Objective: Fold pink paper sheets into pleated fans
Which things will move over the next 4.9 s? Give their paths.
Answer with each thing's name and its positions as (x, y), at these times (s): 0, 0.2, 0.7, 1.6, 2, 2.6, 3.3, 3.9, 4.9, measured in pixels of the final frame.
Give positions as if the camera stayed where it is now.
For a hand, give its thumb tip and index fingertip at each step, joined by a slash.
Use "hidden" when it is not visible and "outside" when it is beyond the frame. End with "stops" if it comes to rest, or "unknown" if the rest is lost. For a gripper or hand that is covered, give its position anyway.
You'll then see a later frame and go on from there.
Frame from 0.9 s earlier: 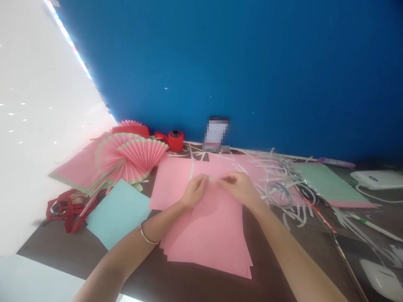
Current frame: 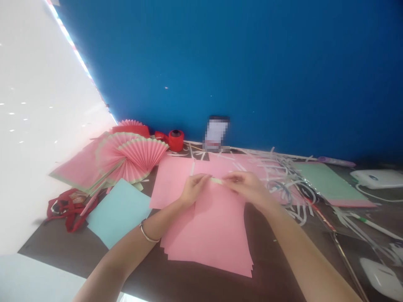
pink paper sheet: (213, 226) (216, 225) (215, 225) (220, 220) (220, 220) (218, 222) (220, 225) stops
pale green paper strip: (215, 180) (216, 180) (214, 180) (209, 182) (207, 183) (207, 184) (215, 181) stops
left hand: (208, 176)/(213, 178) (211, 178)/(213, 176) (211, 183)/(212, 179) (208, 184)/(211, 179) (204, 186)/(209, 178) (206, 186)/(209, 178) (209, 177)/(216, 181) stops
right hand: (222, 180)/(222, 181) (221, 179)/(223, 181) (217, 183)/(218, 187) (209, 183)/(213, 191) (208, 186)/(212, 193) (208, 188)/(211, 196) (218, 181)/(221, 186) stops

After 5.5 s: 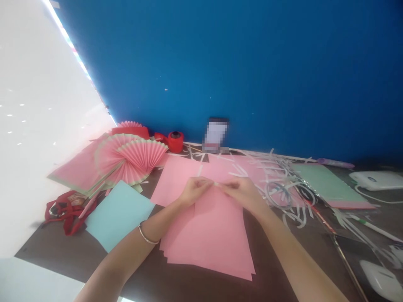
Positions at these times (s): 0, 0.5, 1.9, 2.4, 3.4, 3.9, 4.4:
pink paper sheet: (215, 228) (216, 230) (215, 230) (212, 230) (221, 228) (225, 228) (225, 227)
right hand: (219, 185)/(221, 193) (227, 187)/(226, 186) (232, 185)/(231, 186) (232, 186)/(231, 187) (232, 186)/(225, 186) (229, 184)/(225, 181) (228, 183)/(225, 185)

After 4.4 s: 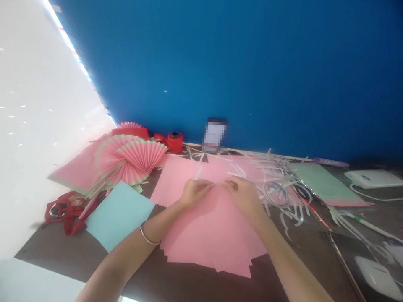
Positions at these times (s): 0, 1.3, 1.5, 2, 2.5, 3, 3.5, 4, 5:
pink paper sheet: (224, 226) (225, 224) (227, 225) (230, 227) (229, 231) (214, 225) (213, 226) (208, 231) (208, 229)
left hand: (213, 186)/(215, 187) (213, 186)/(216, 187) (212, 187)/(215, 190) (213, 190)/(217, 193) (213, 188)/(213, 190) (205, 174)/(208, 175) (204, 175)/(207, 173) (222, 213)/(225, 193) (221, 212)/(224, 193)
right hand: (227, 182)/(223, 184) (221, 183)/(217, 184) (222, 184)/(220, 183) (217, 187)/(217, 181) (229, 183)/(226, 186) (236, 186)/(232, 183) (231, 188)/(227, 188) (230, 186)/(228, 190) (230, 184)/(232, 189)

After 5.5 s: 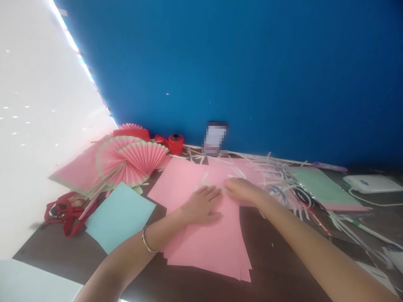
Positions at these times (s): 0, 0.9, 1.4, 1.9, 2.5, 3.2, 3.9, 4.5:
pale green paper strip: (205, 178) (205, 178) (205, 178) (205, 178) (208, 169) (225, 162) (246, 192) (244, 197)
left hand: (221, 215)/(224, 194) (221, 215)/(224, 195) (221, 215)/(224, 195) (217, 207)/(218, 191) (195, 169)/(197, 166) (208, 152)/(206, 150) (221, 186)/(215, 183) (232, 203)/(228, 194)
right hand: (229, 188)/(231, 195) (234, 190)/(236, 194) (239, 186)/(238, 190) unknown

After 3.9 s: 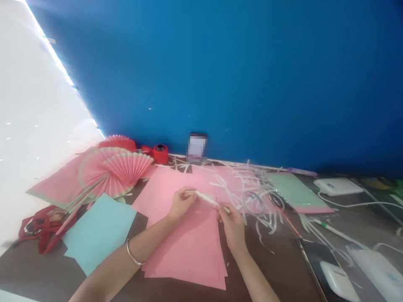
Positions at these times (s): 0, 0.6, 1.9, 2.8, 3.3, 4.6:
pale green paper strip: (207, 199) (206, 206) (206, 209) (207, 205) (202, 198) (192, 220)
left hand: (198, 193)/(195, 191) (207, 209)/(205, 200) (209, 211)/(207, 203) (207, 206)/(202, 200) (200, 197)/(195, 193) (188, 219)/(196, 200)
right hand: (220, 206)/(219, 205) (212, 212)/(208, 207) (212, 212)/(208, 210) (219, 206)/(219, 207) (278, 207)/(281, 203) (193, 219)/(196, 223)

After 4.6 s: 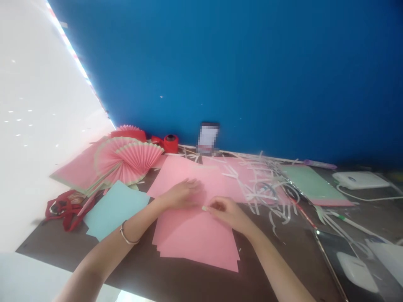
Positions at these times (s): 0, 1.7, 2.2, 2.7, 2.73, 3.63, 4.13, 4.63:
pale green paper strip: (205, 208) (192, 218) (193, 217) (194, 215) (194, 215) (195, 219) stops
left hand: (201, 207)/(208, 189) (196, 210)/(202, 189) (197, 209)/(201, 189) (193, 212)/(200, 188) (193, 213)/(200, 189) unknown
right hand: (207, 207)/(210, 211) (194, 218)/(196, 222) unknown

